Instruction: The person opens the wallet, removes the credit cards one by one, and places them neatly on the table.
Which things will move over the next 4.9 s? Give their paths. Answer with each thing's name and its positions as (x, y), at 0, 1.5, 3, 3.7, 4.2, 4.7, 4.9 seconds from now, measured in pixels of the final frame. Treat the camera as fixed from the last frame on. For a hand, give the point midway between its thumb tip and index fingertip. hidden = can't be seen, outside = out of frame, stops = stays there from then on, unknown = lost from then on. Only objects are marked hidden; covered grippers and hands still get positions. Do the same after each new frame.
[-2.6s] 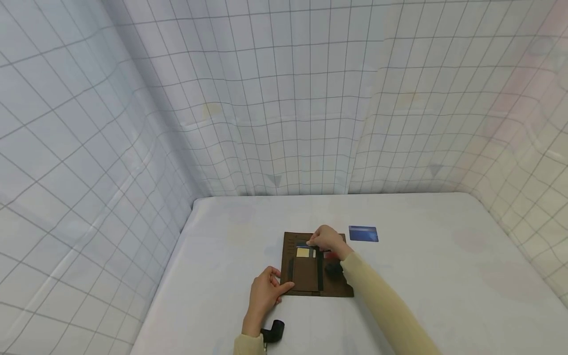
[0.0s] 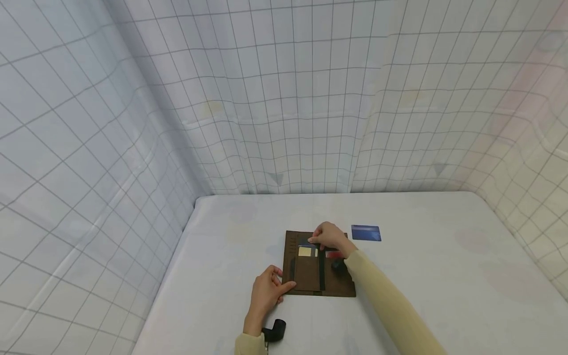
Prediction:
black card: (305, 242) (308, 238) (312, 235) (317, 234) stops
right hand: (303, 241) (301, 237) (314, 230) (321, 235) stops

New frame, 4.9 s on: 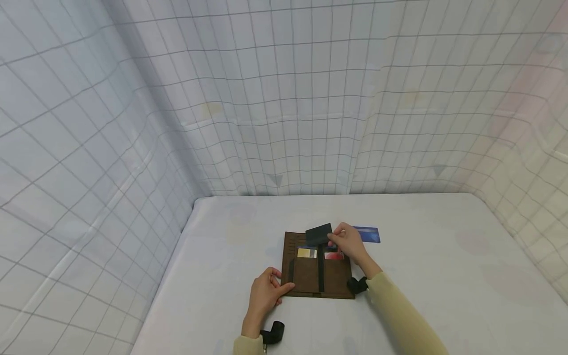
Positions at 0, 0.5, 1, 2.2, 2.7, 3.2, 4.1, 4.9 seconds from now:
black card: (319, 235) (322, 231) (337, 222) (386, 222) (397, 227) (399, 232) stops
right hand: (323, 235) (326, 231) (341, 223) (391, 224) (401, 228) (404, 235) (403, 238) (402, 240)

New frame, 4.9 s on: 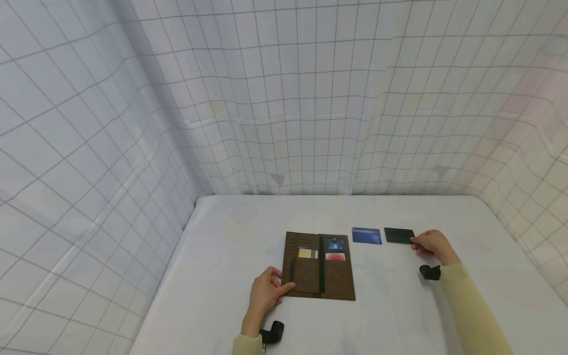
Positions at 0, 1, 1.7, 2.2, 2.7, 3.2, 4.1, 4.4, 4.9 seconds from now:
right hand: (404, 242) (406, 244) (380, 237) (317, 251) (309, 250) stops

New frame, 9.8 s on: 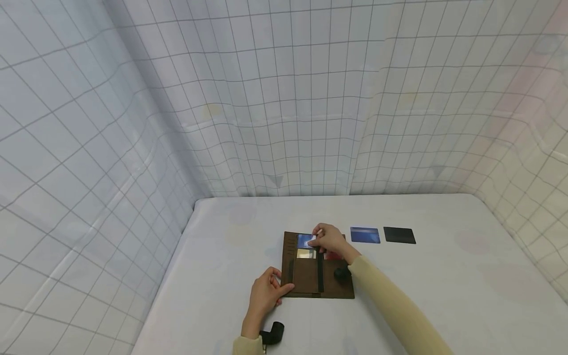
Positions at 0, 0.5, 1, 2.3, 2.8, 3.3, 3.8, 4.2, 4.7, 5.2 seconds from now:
blue VIP card: (307, 241) (308, 240) (308, 239) (310, 238) (311, 238) (314, 237) (319, 235) (332, 228) (365, 218) (402, 222)
right hand: (302, 240) (303, 238) (303, 237) (310, 234) (312, 233) (317, 235) (322, 235) (336, 228) (369, 221) (405, 225)

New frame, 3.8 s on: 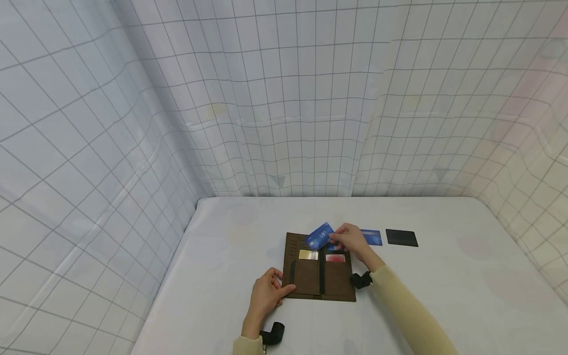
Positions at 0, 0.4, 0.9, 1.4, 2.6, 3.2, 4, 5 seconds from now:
blue VIP card: (320, 236) (333, 229) (367, 219) (404, 224) (433, 238) stops
right hand: (323, 236) (338, 230) (371, 223) (408, 228) (437, 248) (438, 249) (420, 240) (309, 252)

